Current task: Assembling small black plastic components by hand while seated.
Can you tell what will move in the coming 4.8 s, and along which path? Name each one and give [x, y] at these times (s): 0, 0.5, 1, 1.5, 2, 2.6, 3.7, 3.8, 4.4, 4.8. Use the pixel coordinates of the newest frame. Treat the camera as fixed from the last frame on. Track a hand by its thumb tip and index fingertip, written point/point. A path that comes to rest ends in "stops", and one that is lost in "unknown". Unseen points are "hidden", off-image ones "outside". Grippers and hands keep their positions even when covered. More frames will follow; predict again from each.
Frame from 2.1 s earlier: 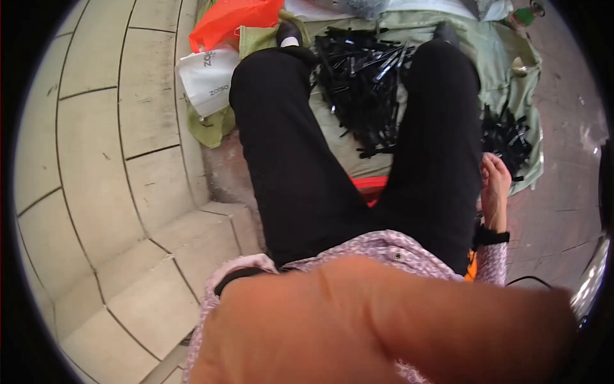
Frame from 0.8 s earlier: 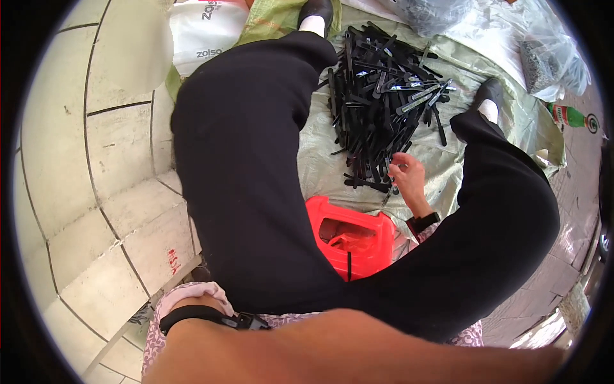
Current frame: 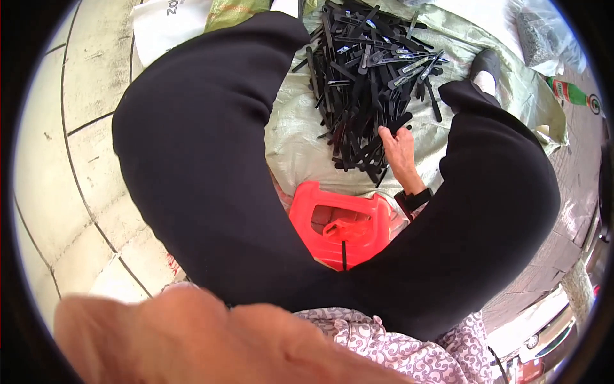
bunch of black straps: [395, 125] [443, 171] [504, 253] [389, 332] [370, 284] [309, 256] [354, 219] [354, 215] [370, 207] [363, 187]
single black strap: hidden hidden hidden hidden hidden hidden [386, 276] [386, 277] [402, 262] [389, 225]
right hand: [381, 127]/[386, 137] [414, 153]/[413, 154] [510, 249]/[496, 254] [410, 349]/[389, 342] [394, 316]/[391, 279] [381, 308]/[387, 263] [467, 167]/[469, 161] [465, 164]/[469, 159] [472, 160]/[469, 159] [478, 158]/[480, 158]

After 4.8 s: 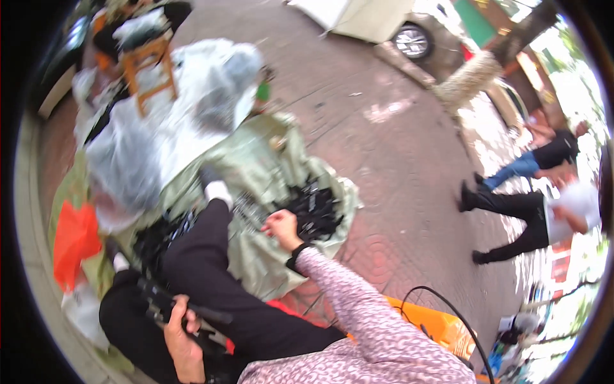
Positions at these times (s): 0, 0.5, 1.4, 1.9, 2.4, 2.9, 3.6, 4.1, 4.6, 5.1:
bunch of black straps: [175, 312] [180, 307] outside outside outside [168, 360] [155, 354] [151, 361] [154, 353] [148, 360]
single black strap: [206, 314] [205, 306] outside outside outside [210, 367] [189, 339] [206, 333] [216, 337] [205, 344]
small metal buckle: hidden hidden outside outside [195, 368] [182, 353] [166, 333] [170, 350] [189, 351] [183, 355]
left hand: [178, 302]/[179, 302] [176, 293]/[181, 291] outside outside [188, 373]/[191, 367] [178, 348]/[182, 345] [157, 338]/[161, 336] [161, 351]/[167, 350] [180, 352]/[186, 354] [171, 353]/[180, 354]
right hand: [264, 220]/[265, 218] [252, 215]/[250, 210] outside outside outside/[232, 377] [233, 374]/[210, 363] [205, 331]/[198, 328] [209, 322]/[210, 325] [208, 320]/[208, 321] [200, 346]/[196, 338]

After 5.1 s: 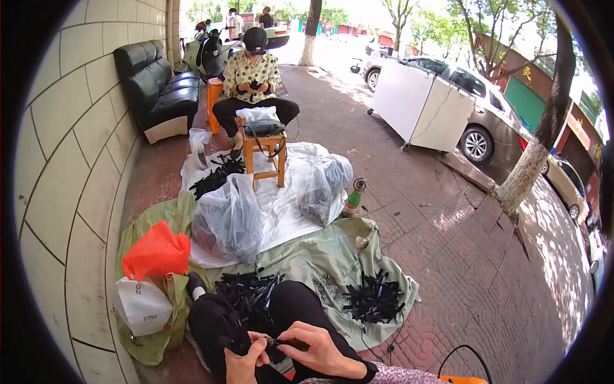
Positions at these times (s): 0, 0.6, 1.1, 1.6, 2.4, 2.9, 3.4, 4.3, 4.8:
bunch of black straps: [235, 338] [243, 344] [239, 347] [244, 351] [245, 353] [252, 352] [249, 352] [249, 354] [254, 363]
single black strap: [286, 344] [282, 351] [289, 349] [290, 353] [291, 358] [284, 353] [280, 353] [287, 358] [291, 363]
small metal buckle: [270, 342] [270, 340] [268, 342] [276, 346] [283, 351] [274, 347] [270, 347] [280, 356] [288, 363]
left hand: [261, 338]/[268, 341] [264, 337]/[266, 339] [259, 339]/[263, 341] [270, 344]/[269, 345] [271, 349]/[273, 351] [264, 345]/[270, 347] [259, 343]/[266, 343] [277, 360]/[274, 351] [281, 369]/[279, 362]
right hand: [281, 344]/[282, 338] [285, 354]/[280, 349] [293, 348]/[288, 349] [293, 350]/[286, 349] [292, 354]/[288, 355] [285, 351]/[281, 341] [282, 350]/[273, 338] [286, 353]/[278, 343] [287, 369]/[280, 355]

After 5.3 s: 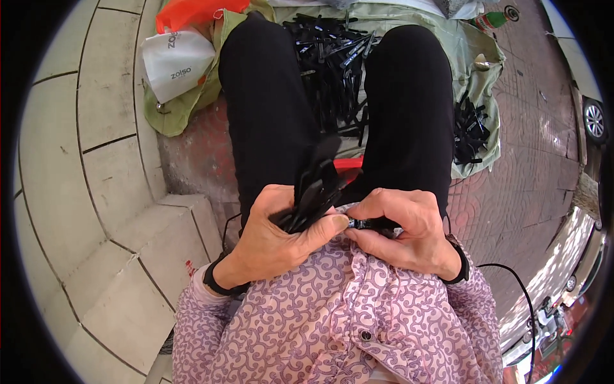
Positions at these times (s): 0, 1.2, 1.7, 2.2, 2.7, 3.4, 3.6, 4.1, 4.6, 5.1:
bunch of black straps: [309, 200] [319, 236] [296, 178] [347, 153] [352, 153] [371, 157] [372, 157] [374, 155] [384, 151] [399, 159]
single black strap: [368, 224] [374, 263] [390, 214] [396, 198] [399, 193] [401, 203] [400, 203] [401, 198] [408, 202] [405, 210]
small metal buckle: [358, 224] [369, 262] [395, 208] [398, 195] [407, 191] [406, 202] [405, 204] [409, 204] [415, 201] [410, 205]
left hand: [342, 221]/[334, 213] [348, 272]/[339, 264] [345, 209]/[346, 210] [390, 175]/[378, 173] [390, 175]/[376, 182] [399, 187]/[391, 177] [400, 187]/[388, 178] [405, 172]/[389, 179] [419, 171]/[401, 187] [401, 178]/[390, 179]
right hand: [353, 232]/[357, 217] [363, 272]/[367, 260] [396, 218]/[385, 197] [416, 186]/[394, 182] [404, 201]/[407, 182] [404, 213]/[409, 197] [401, 211]/[406, 195] [404, 210]/[409, 197] [413, 206]/[417, 200] [407, 207]/[410, 200]

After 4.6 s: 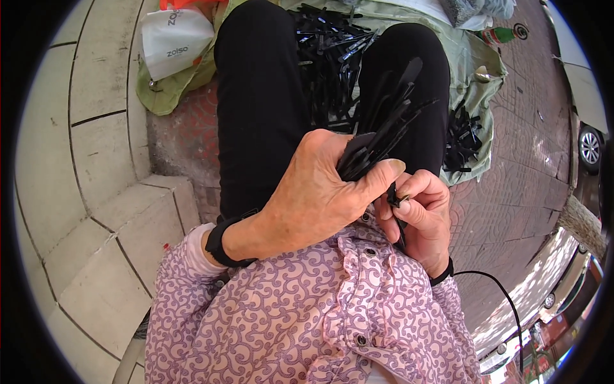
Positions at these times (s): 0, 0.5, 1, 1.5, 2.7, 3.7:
bunch of black straps: [374, 144] [389, 155] [399, 185] [384, 185] [367, 171] [302, 212]
single black strap: [394, 200] [390, 208] [394, 225] [392, 226] [384, 209] [367, 234]
small metal buckle: [402, 200] [396, 203] [391, 201] hidden hidden [359, 199]
left hand: [410, 169]/[388, 183] [389, 174]/[378, 174] [373, 195]/[386, 170] [375, 199]/[382, 182] [377, 181]/[373, 173] [354, 214]/[356, 196]
right hand: [400, 204]/[404, 199] [393, 205]/[396, 198] [385, 207]/[383, 189] [382, 202]/[384, 191] [383, 187]/[383, 186] [365, 210]/[368, 183]

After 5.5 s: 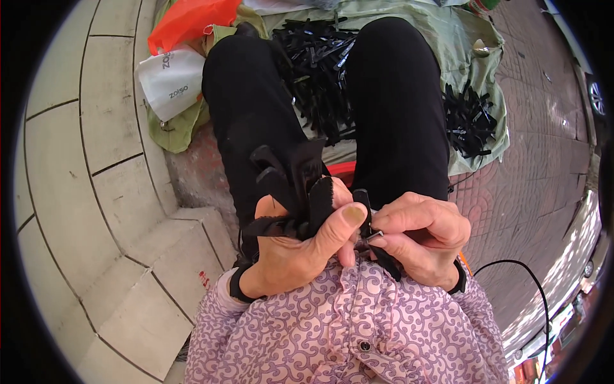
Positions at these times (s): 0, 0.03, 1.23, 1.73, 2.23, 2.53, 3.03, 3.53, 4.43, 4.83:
bunch of black straps: [296, 204] [296, 204] [321, 203] [340, 231] [328, 248] [303, 228] [291, 193] [290, 180] [301, 199] [307, 198]
single black strap: [371, 238] [372, 238] [378, 235] [381, 250] [389, 255] [379, 241] [357, 213] [359, 207] [368, 205] [357, 221]
small metal buckle: [374, 235] [376, 236] [383, 233] [376, 234] [373, 223] [368, 214] [354, 190] [355, 184] [367, 198] [364, 229]
left hand: [356, 206]/[351, 218] [357, 205]/[352, 219] [370, 206]/[360, 213] [370, 225]/[352, 215] [364, 248]/[357, 222] [366, 230]/[354, 212] [345, 192]/[336, 179] [346, 188]/[340, 177] [359, 210]/[352, 190] [332, 204]/[353, 219]
right hand: [369, 240]/[377, 227] [370, 240]/[378, 227] [377, 238]/[388, 224] [377, 236]/[384, 221] [375, 226]/[376, 210] [375, 217]/[373, 200] [379, 208]/[356, 188] [369, 215]/[353, 187] [378, 207]/[375, 199] [379, 228]/[380, 221]

